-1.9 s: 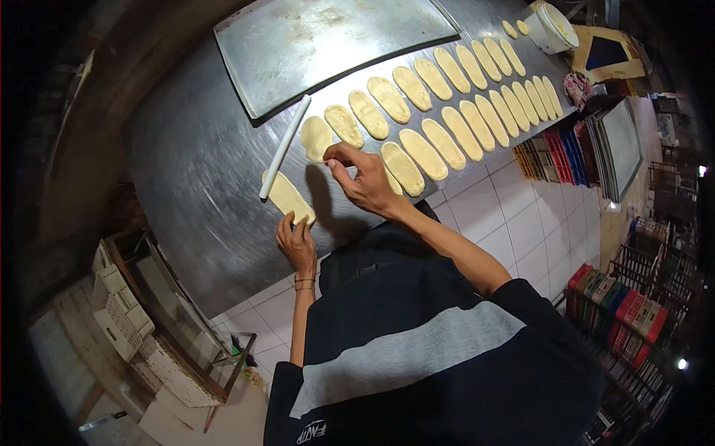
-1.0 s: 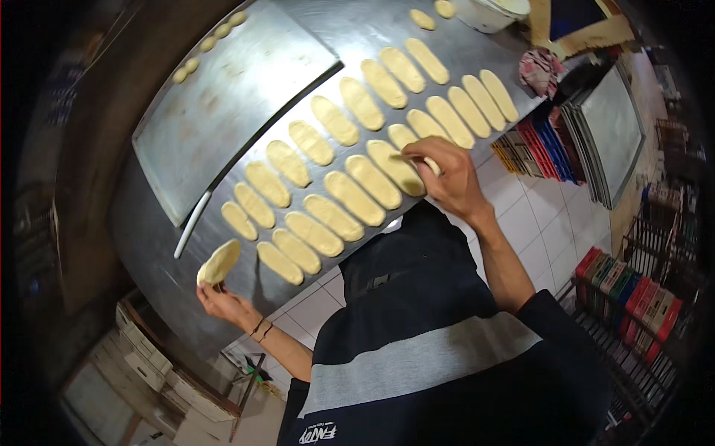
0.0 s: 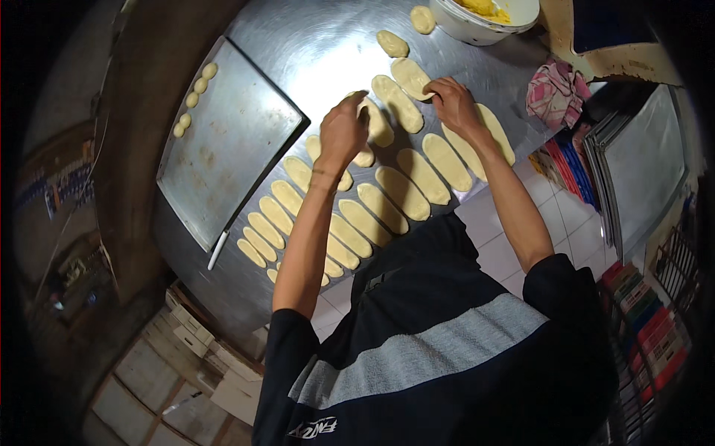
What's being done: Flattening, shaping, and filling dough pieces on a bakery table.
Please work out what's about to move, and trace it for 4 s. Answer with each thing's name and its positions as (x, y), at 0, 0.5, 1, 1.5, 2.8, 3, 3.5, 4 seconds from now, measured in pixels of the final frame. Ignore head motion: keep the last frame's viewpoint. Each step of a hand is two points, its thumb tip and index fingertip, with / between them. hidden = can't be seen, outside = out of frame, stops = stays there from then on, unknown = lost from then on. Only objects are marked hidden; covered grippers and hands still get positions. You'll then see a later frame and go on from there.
flat oval dough strip: (359, 105) (327, 164) (299, 224) (303, 236) (436, 58) (438, 57) (440, 69) (442, 71)
flat oval dough strip: (411, 78) (424, 90) stops
small oblong dough lump: (392, 43) (392, 43) (358, 8) (288, 62) stops
left hand: (364, 110)/(366, 93) (394, 85)/(397, 62) (296, 212)/(293, 200) (301, 239)/(281, 221) (405, 93)/(403, 81) (416, 55)/(412, 42) (424, 56)/(418, 48) (417, 54)/(420, 47)
right hand: (438, 96)/(426, 91) (450, 117)/(440, 109) (349, 13)/(346, 1) (319, 207)/(311, 195) (461, 80)/(451, 75) (461, 83)/(452, 77) (467, 95)/(457, 89) (472, 113)/(459, 101)

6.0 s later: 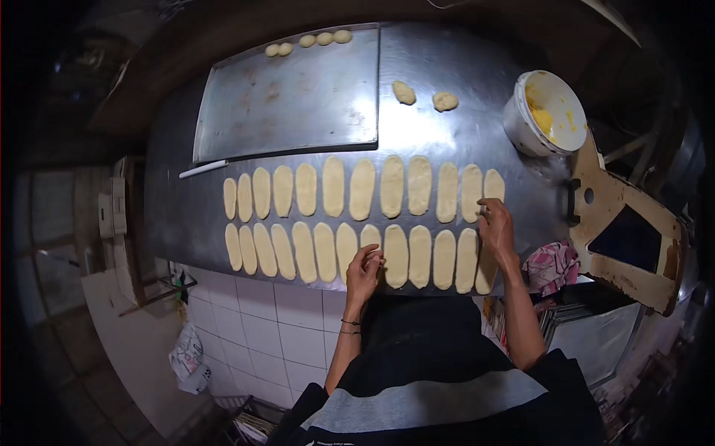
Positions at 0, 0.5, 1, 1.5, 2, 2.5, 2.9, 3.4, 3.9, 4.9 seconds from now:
white rolling pin: (203, 169) (203, 169) (203, 169) (203, 169) (203, 169) (207, 180) (180, 231) (186, 224) (196, 225) (181, 228)
dough ball: (273, 50) (273, 50) (279, 51) (286, 52) (293, 53) (204, 190) (182, 214) (204, 225) (209, 230) (204, 225)
dough ball: (285, 49) (285, 49) hidden hidden hidden (204, 220) (213, 222) (220, 224) (213, 227) (217, 223)
left hand: (377, 257)/(378, 247) (273, 277)/(276, 270) (228, 191)/(222, 180) (223, 177)/(212, 161) (223, 177)/(213, 160) (221, 183)/(215, 165) (184, 239)/(181, 231) (194, 222)/(195, 217) (208, 230)/(209, 223) (189, 224)/(192, 219)
right hand: (480, 217)/(479, 204) (328, 267)/(335, 265) (306, 216)/(310, 214) (286, 60)/(290, 48) (289, 43)/(295, 40) (212, 190)/(206, 188) (183, 230)/(182, 218) (221, 224)/(221, 205) (217, 231)/(215, 210) (218, 223)/(223, 198)

